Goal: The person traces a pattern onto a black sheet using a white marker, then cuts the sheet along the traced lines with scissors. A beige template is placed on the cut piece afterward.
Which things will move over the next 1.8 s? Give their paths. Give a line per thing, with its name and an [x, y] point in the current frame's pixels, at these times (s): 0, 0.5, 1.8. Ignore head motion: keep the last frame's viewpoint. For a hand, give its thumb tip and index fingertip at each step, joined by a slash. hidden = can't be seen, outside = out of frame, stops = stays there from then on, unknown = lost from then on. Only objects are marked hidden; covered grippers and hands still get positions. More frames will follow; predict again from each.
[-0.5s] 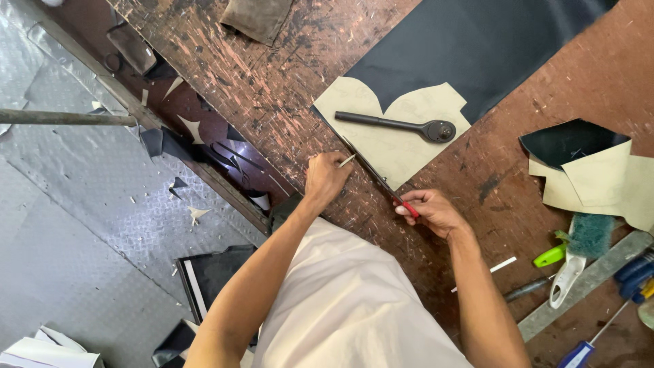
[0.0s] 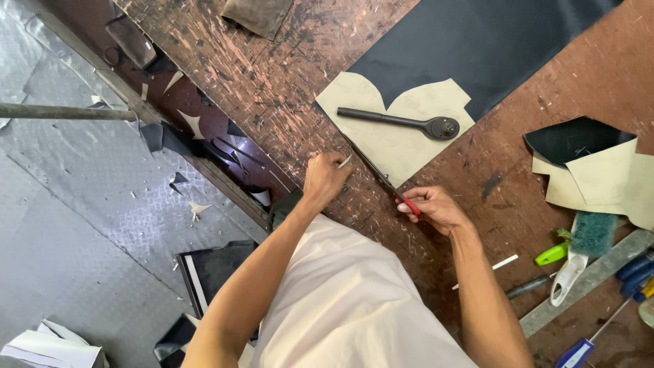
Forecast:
red-handled scissors: [384, 181] [380, 175] [374, 165]
thin black and beige offcut strip: [345, 162] [345, 166] [337, 145]
left hand: [346, 167]/[347, 164] [347, 172]/[348, 166] [338, 151]/[336, 147]
right hand: [402, 206]/[401, 200] [396, 201]/[395, 195] [389, 187]/[389, 183]

